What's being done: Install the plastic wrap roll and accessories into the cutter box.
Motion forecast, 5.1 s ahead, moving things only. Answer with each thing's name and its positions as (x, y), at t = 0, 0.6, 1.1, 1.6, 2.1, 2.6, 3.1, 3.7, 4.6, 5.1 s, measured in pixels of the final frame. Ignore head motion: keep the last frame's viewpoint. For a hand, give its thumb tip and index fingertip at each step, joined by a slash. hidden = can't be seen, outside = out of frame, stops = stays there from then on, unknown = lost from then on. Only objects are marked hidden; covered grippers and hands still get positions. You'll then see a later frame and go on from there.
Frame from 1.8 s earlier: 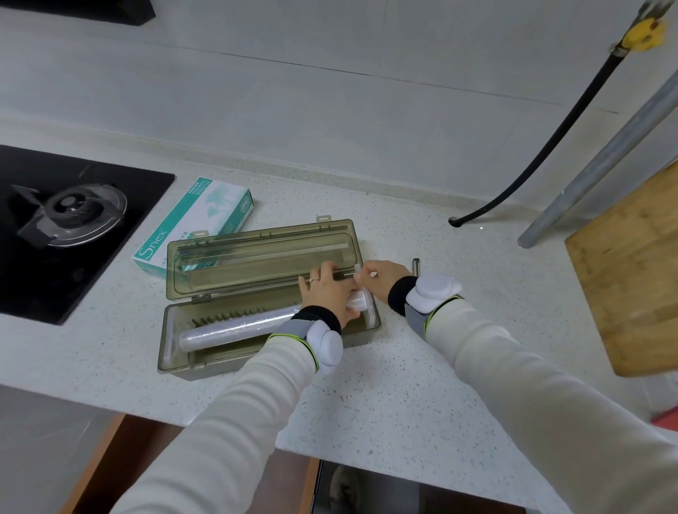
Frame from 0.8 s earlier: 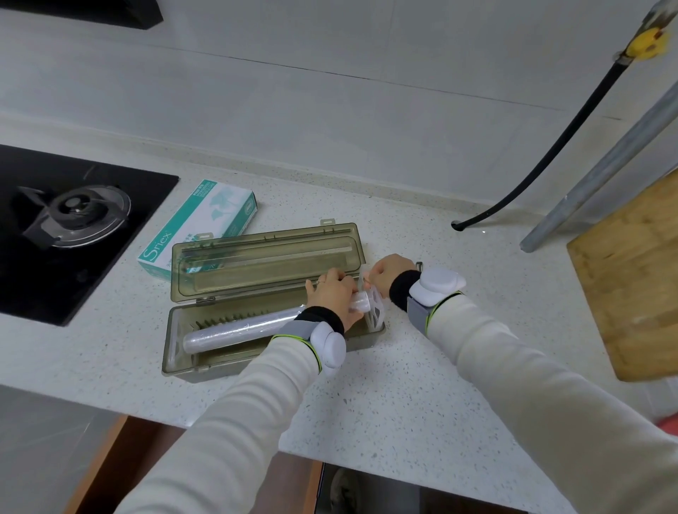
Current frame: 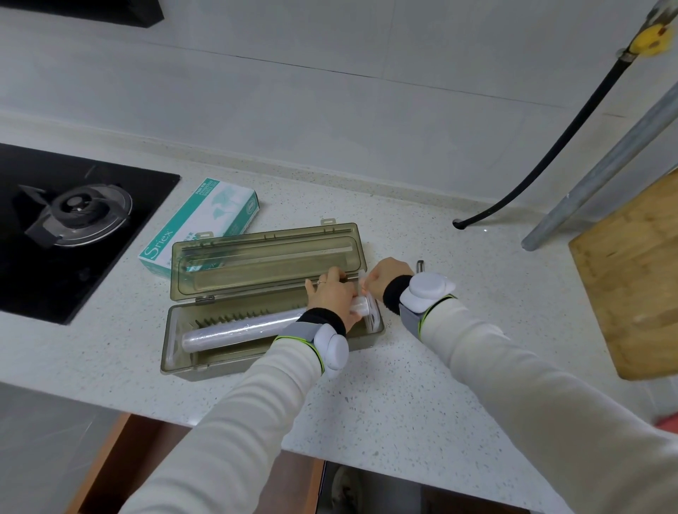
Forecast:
clear plastic roll end holder: (371, 306) (372, 305) (371, 305) (370, 306) (370, 307) (370, 308) (371, 308) (369, 310) (361, 290) (361, 290)
left hand: (356, 309)/(355, 294) (356, 313)/(354, 294) (345, 314)/(336, 306) (343, 315)/(337, 300) (344, 316)/(336, 311) (341, 314)/(336, 310) (338, 315)/(336, 308) (342, 323)/(337, 305) (290, 319)/(288, 306) (285, 318)/(284, 314)
right hand: (369, 282)/(370, 289) (362, 283)/(374, 290) (359, 279)/(371, 288) (359, 283)/(373, 288) (357, 284)/(373, 286) (359, 286)/(379, 290) (359, 290)/(372, 291) (358, 293)/(369, 287) (314, 311)/(312, 311) (319, 311)/(314, 319)

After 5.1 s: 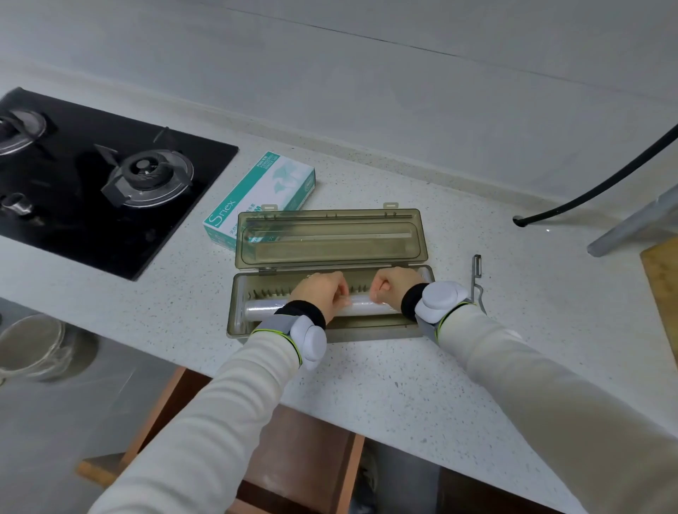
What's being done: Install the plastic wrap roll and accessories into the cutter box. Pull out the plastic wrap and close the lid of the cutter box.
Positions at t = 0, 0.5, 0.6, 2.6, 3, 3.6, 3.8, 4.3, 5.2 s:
plastic wrap roll: (339, 306) (334, 306) (334, 307) (353, 324) (362, 322) (359, 327) (356, 331) stops
left hand: (345, 297)/(343, 293) (289, 299)/(293, 297) (285, 300)/(288, 298) (264, 297)/(268, 299) (274, 294)/(272, 284) (272, 289)/(278, 297) (280, 287)/(285, 293) (279, 278)/(285, 274) (285, 295)/(287, 281)

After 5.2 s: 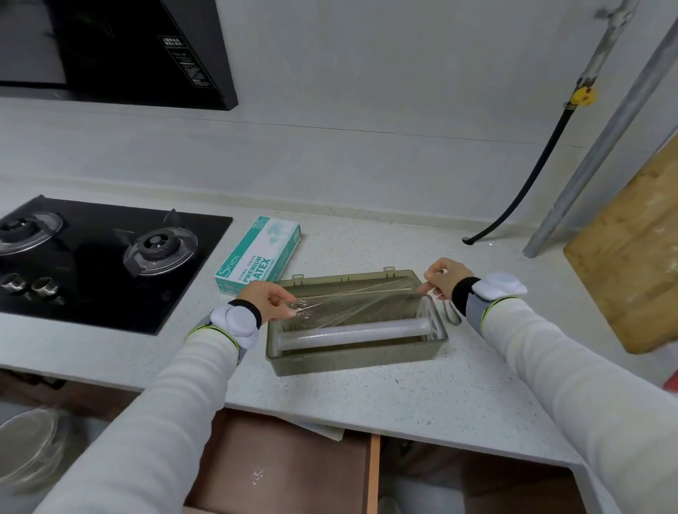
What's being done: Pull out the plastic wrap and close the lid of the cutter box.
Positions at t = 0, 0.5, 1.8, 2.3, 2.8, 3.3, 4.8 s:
plastic wrap roll: (355, 333) (354, 333) (356, 331) (368, 327) (370, 333) (371, 329) (372, 327)
left hand: (295, 311)/(294, 301) (282, 290)/(279, 292) (286, 286)/(286, 291) (306, 284)/(306, 285) (315, 283)/(314, 285) (307, 273)/(307, 280) (312, 272)/(312, 272)
right hand: (427, 274)/(430, 275) (425, 268)/(428, 269) (422, 277)/(418, 286) (436, 291)/(435, 295) (443, 303)/(444, 306) (450, 287)/(450, 290) (451, 285)/(453, 285)

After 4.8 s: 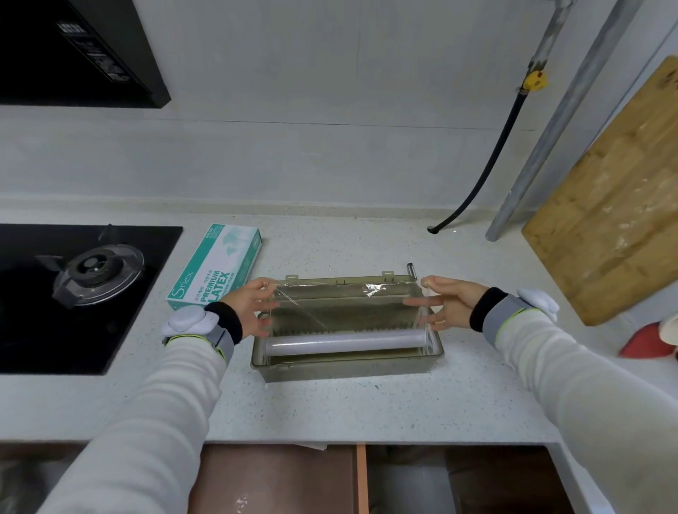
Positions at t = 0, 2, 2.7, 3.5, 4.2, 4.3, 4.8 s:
translucent green cutter box with hinged lid: (346, 327) (346, 327) (347, 314) (347, 317) (349, 306) (349, 308) (351, 316)
left hand: (276, 287)/(277, 289) (284, 284)/(292, 287) (365, 300)/(352, 304) (369, 310)/(355, 294) (371, 299)/(358, 279) (372, 300)/(359, 278) (375, 318)/(362, 290)
right hand: (423, 288)/(425, 287) (396, 283)/(398, 283) (398, 272)/(396, 282) (361, 271)/(356, 274) (363, 249)/(361, 253) (362, 249)/(364, 253) (357, 252)/(363, 263)

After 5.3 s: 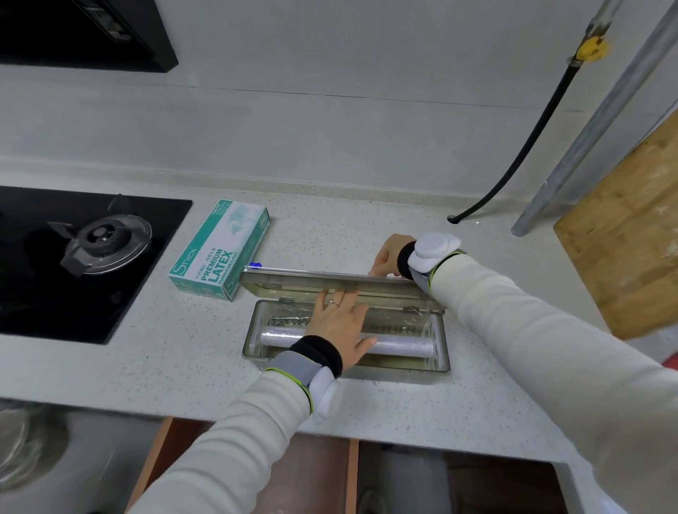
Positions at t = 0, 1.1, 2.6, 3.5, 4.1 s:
translucent green cutter box with hinged lid: (345, 326) (346, 328) (344, 338) stops
left hand: (374, 333)/(364, 301) (359, 326)/(361, 314) (346, 349)/(352, 329) (342, 319)/(338, 317) (309, 327)/(310, 311)
right hand: (370, 274)/(378, 270) (376, 271)/(383, 275) (367, 299)/(374, 312) (368, 312)/(369, 315) (369, 305)/(369, 312)

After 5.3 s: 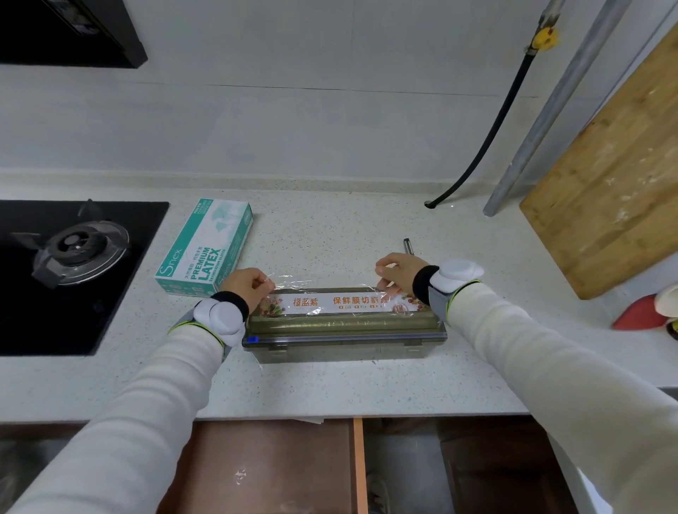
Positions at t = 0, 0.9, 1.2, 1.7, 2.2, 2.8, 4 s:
left hand: (271, 281)/(266, 286) (353, 274)/(364, 261) (369, 278)/(379, 278) (371, 286)/(375, 290) (364, 289)/(374, 294) (375, 280)/(378, 278) (376, 276)/(385, 272)
right hand: (375, 269)/(375, 269) (393, 301)/(392, 302) (394, 297)/(395, 299) (394, 299)/(390, 308) (398, 293)/(402, 301) (396, 298)/(394, 291) (380, 286)/(382, 285)

